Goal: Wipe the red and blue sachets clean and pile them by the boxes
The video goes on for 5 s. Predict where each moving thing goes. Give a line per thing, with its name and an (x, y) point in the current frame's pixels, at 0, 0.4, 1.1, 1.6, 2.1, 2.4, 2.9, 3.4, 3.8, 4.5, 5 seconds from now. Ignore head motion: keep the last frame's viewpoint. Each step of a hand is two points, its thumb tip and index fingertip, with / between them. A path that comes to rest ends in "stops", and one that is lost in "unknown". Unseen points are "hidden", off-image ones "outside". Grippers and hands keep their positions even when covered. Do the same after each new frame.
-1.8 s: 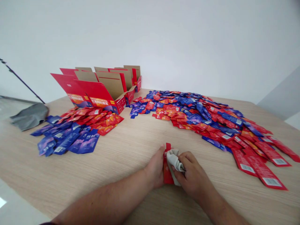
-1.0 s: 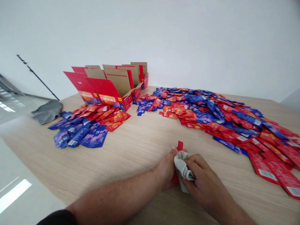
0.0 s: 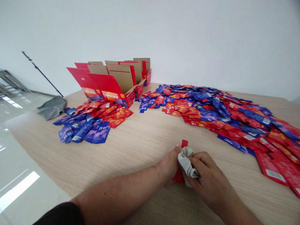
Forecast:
light grey cloth: (187, 163) (189, 158) (201, 150) (193, 156) (182, 165) (193, 153) (186, 162) (205, 146) (215, 144) (191, 156) (186, 161)
red sachet: (180, 169) (180, 166) (186, 170) (181, 170) (180, 150) (183, 170) (181, 169) (180, 161) (184, 159) (182, 169) (180, 166)
left hand: (180, 143)/(195, 154) (179, 143)/(195, 152) (187, 147)/(202, 165) (181, 142)/(196, 150) (174, 140)/(191, 143) (182, 146)/(198, 152) (180, 143)/(196, 148) (181, 148)/(194, 152) (188, 148)/(188, 149) (182, 146)/(197, 154) (179, 143)/(195, 154)
right hand: (188, 165)/(185, 162) (190, 164)/(187, 160) (197, 155)/(196, 151) (189, 163)/(187, 160) (185, 171)/(182, 167) (192, 159)/(191, 156) (187, 169)/(185, 165) (203, 146)/(204, 144) (212, 143)/(214, 142) (191, 163)/(188, 160) (189, 165)/(184, 159)

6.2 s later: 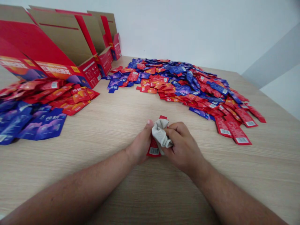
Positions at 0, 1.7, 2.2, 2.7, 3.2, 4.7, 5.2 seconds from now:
light grey cloth: (161, 133) (171, 123) (157, 136) (147, 152) (167, 126) (175, 124) (174, 125)
red sachet: (154, 142) (159, 144) (153, 144) (151, 128) (159, 140) (89, 91) (54, 82)
left hand: (153, 118)/(171, 124) (158, 123)/(171, 129) (149, 118)/(164, 121) (144, 116)/(158, 117) (158, 123)/(169, 124) (91, 99)/(97, 92) (56, 85)/(53, 81)
right hand: (162, 141)/(158, 136) (171, 128)/(171, 123) (158, 143)/(155, 140) (153, 156)/(149, 153) (166, 132)/(164, 129) (173, 122)/(175, 122) (172, 123)/(175, 124)

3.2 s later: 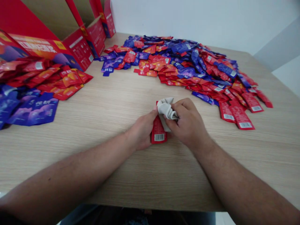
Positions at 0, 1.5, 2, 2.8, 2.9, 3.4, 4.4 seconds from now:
light grey cloth: (166, 111) (176, 109) (175, 110) (174, 110) (174, 110) (172, 110) (169, 108)
red sachet: (158, 126) (78, 72) (36, 62) (18, 66) (22, 66) hidden hidden
left hand: (157, 108)/(169, 109) (81, 82)/(88, 74) (38, 65)/(35, 61) (29, 70)/(25, 62) (32, 73)/(22, 60) (89, 78)/(90, 67) (138, 79)/(135, 75)
right hand: (165, 116)/(163, 114) (173, 106)/(176, 107) (172, 107)/(175, 110) (171, 108)/(175, 110) (172, 108)/(175, 110) (171, 107)/(172, 109) (169, 107)/(168, 107)

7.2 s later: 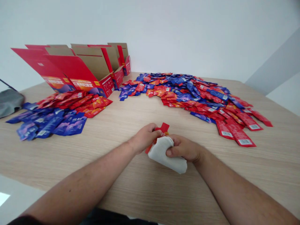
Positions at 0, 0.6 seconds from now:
light grey cloth: (166, 155) (165, 133)
left hand: (163, 132)/(160, 133) (158, 123)/(165, 124)
right hand: (168, 156)/(162, 155) (164, 131)/(164, 131)

